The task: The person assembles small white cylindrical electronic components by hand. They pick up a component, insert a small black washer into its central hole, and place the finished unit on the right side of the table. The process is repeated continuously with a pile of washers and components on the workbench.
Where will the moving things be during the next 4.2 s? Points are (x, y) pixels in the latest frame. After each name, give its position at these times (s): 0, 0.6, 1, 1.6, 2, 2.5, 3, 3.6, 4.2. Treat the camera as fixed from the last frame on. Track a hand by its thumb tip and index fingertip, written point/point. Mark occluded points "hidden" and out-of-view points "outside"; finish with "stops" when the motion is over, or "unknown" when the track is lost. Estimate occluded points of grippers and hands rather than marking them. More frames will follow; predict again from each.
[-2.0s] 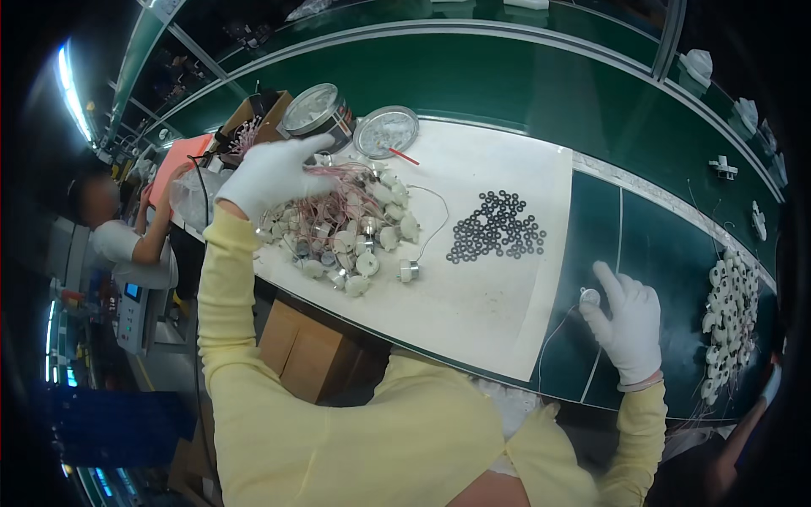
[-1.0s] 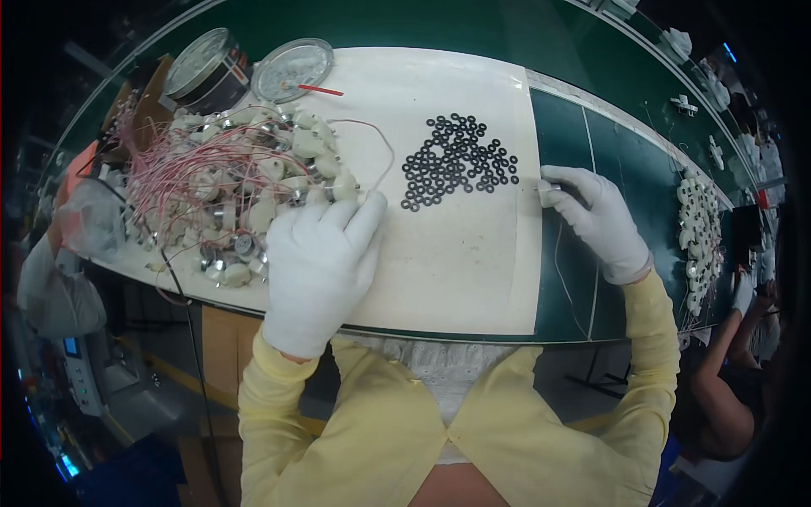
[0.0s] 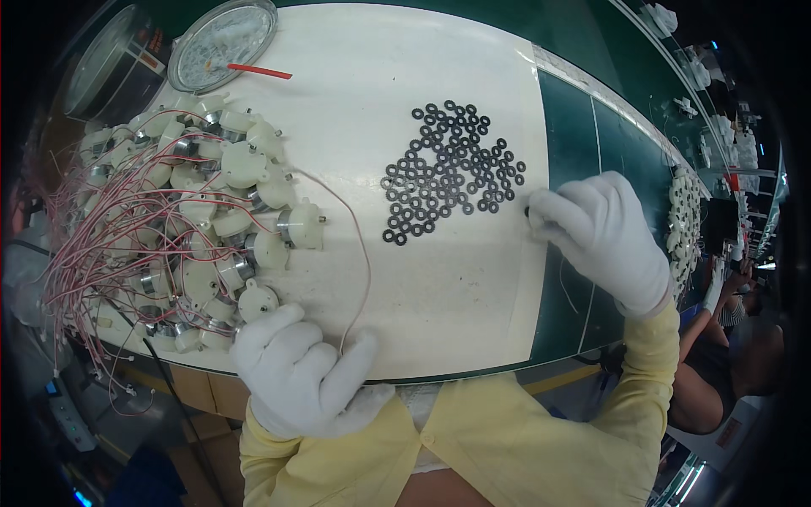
white cylindrical component with wire: (540, 218) (543, 241) (553, 243) (553, 247) (549, 246) (551, 244) (584, 234) (598, 213) (591, 190)
left hand: (359, 385)/(362, 346) (378, 371)/(362, 346) (377, 371)/(359, 347) (380, 371)/(364, 349) (380, 372)/(362, 348) (374, 369)/(360, 347) (366, 368)/(359, 346) stops
right hand: (547, 226)/(539, 201) (549, 250)/(549, 233) (555, 253)/(555, 230) (558, 263)/(558, 246) (559, 262)/(565, 247) (553, 256)/(555, 240) (574, 243)/(583, 208) (616, 206)/(615, 187) (594, 196)/(597, 180)

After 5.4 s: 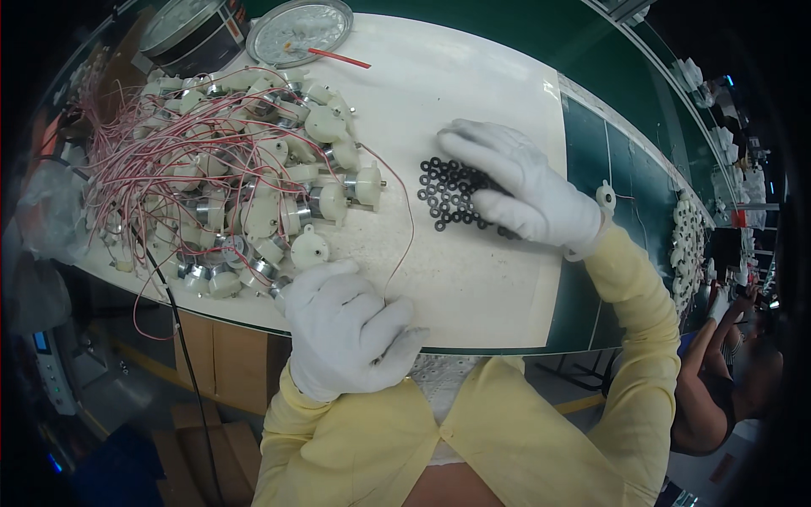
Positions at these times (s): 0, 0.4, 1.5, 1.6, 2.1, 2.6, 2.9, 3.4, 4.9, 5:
pile of small black washers: (459, 194) (456, 201) (502, 209) stops
left hand: (397, 335)/(404, 314) (402, 332)/(405, 313) (390, 332)/(400, 314) (386, 332)/(397, 312) (394, 329)/(394, 310) (394, 329)/(396, 305) (399, 325)/(401, 303) (391, 336)/(393, 304) (379, 244)/(404, 204) (377, 248)/(406, 208)
right hand: (466, 211)/(446, 141) (441, 239)/(431, 207) (504, 151)/(483, 112) (492, 181)/(474, 132) (528, 374)/(482, 339) (519, 484)/(483, 469) (507, 479)/(474, 464) (493, 432)/(473, 410) (571, 244)/(568, 219) (570, 244)/(567, 217)

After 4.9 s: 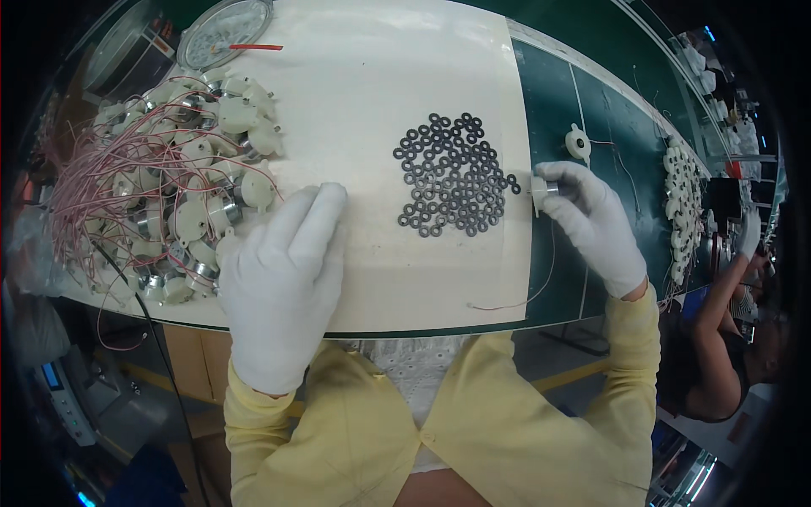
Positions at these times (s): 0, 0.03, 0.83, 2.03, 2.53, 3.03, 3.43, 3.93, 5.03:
white cylindrical component with wire: (544, 191) (542, 190) (518, 182) (588, 222) (596, 150) stops
white cylindrical component with wire: hidden hidden hidden (339, 235) (325, 259) (456, 359) (651, 306) (548, 219) (529, 186)
left hand: (318, 227)/(332, 180) (317, 231)/(333, 183) (323, 243)/(328, 186) (348, 246)/(335, 174) (357, 282)/(308, 200) (484, 384)/(441, 238) (436, 314)/(422, 227) (278, 184)/(264, 144) (334, 224)/(340, 168)
right hand: (544, 200)/(538, 172) (543, 200)/(537, 171) (552, 205)/(527, 177) (590, 226)/(597, 205) (699, 242)/(719, 209) (411, 356)/(443, 287) (675, 337)/(650, 246) (556, 227)/(552, 203) (535, 195)/(530, 164)

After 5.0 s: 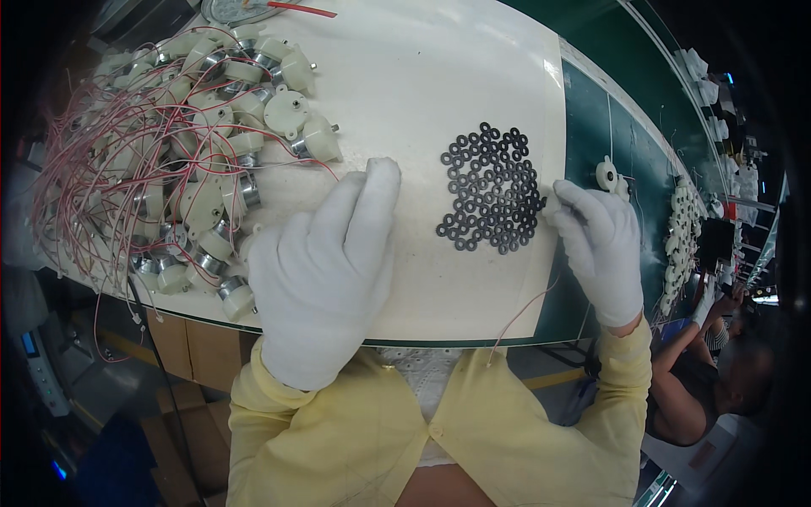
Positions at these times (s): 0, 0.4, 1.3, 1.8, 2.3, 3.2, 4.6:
white cylindrical component with wire: (555, 209) (557, 254) (586, 233) (619, 205) stops
white cylindrical component with wire: hidden hidden hidden (359, 205) (520, 387) (555, 253) (536, 287)
left hand: (361, 220)/(384, 164) (359, 220)/(378, 162) (356, 216)/(369, 147) (357, 205)/(360, 123) (512, 372)/(554, 289) (356, 176)/(350, 106) (364, 221)/(372, 168)
right hand: (558, 218)/(562, 188) (557, 260)/(562, 232) (601, 246)/(619, 231) (612, 227)/(620, 211) (448, 370)/(495, 327) (562, 262)/(563, 234) (530, 292)/(544, 274)

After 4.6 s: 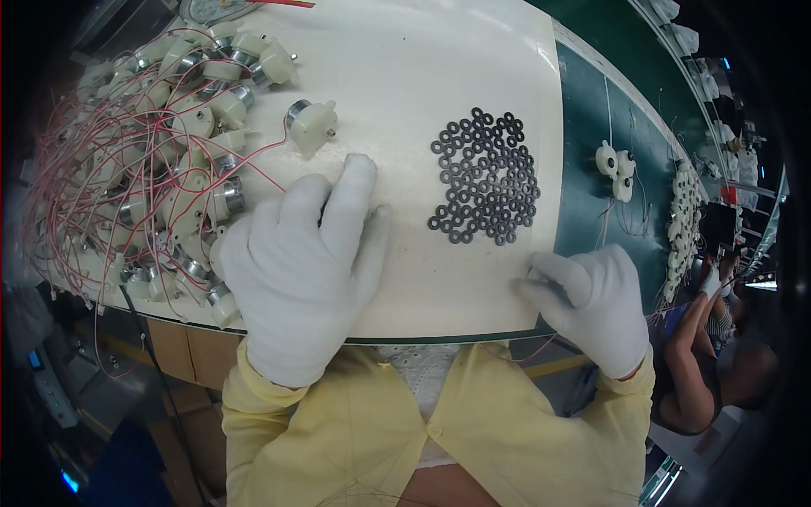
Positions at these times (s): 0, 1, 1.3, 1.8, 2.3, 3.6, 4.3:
white cylindrical component with wire: (537, 278) (612, 199) stops
white cylindrical component with wire: hidden hidden (374, 336) (600, 378) hidden (542, 227) (544, 258)
left hand: (356, 215)/(361, 160) (358, 223)/(367, 163) (419, 320)/(412, 242) (480, 392)/(475, 287) (321, 156)/(326, 101) (357, 251)/(372, 193) (369, 246)/(370, 194)
right hand: (531, 283)/(546, 264) (610, 225)/(611, 211) (548, 307)/(569, 276) (560, 421)/(618, 364) (621, 349)/(612, 291) (551, 240)/(548, 212) (563, 270)/(549, 246)

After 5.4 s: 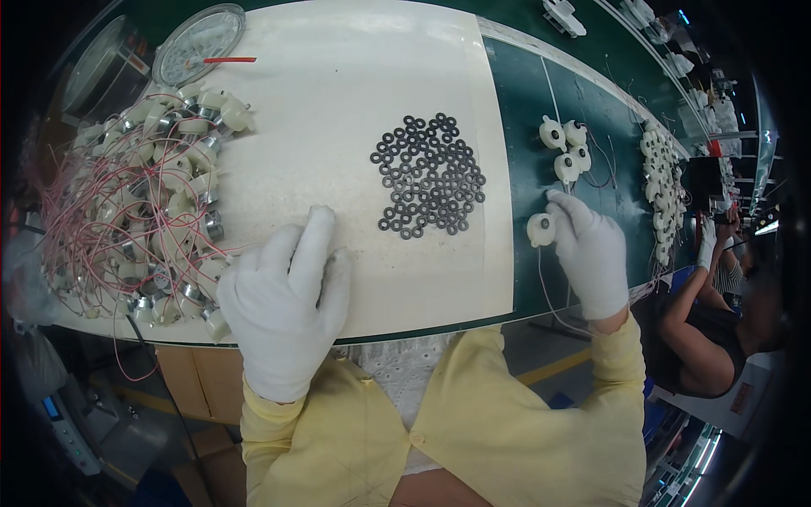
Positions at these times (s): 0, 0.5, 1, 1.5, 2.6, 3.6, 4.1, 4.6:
white cylindrical component with wire: (541, 229) (562, 215) (579, 179) stops
white cylindrical component with wire: hidden (317, 273) (320, 300) (444, 350) (523, 244) (507, 205) (490, 215) (515, 272)
white cylindrical component with wire: hidden hidden hidden hidden (319, 293) (357, 297) stops
left hand: (331, 252)/(326, 207) (314, 273)/(309, 210) (345, 300)/(322, 229) (471, 362)/(430, 253) (302, 301)/(308, 266) (352, 296)/(346, 266) stops
right hand: (555, 210)/(555, 197) (553, 225)/(557, 211) (655, 286)/(669, 250) (415, 362)/(423, 326) (532, 268)/(524, 225) (521, 203)/(508, 184) (501, 224)/(499, 196) (517, 286)/(520, 256)

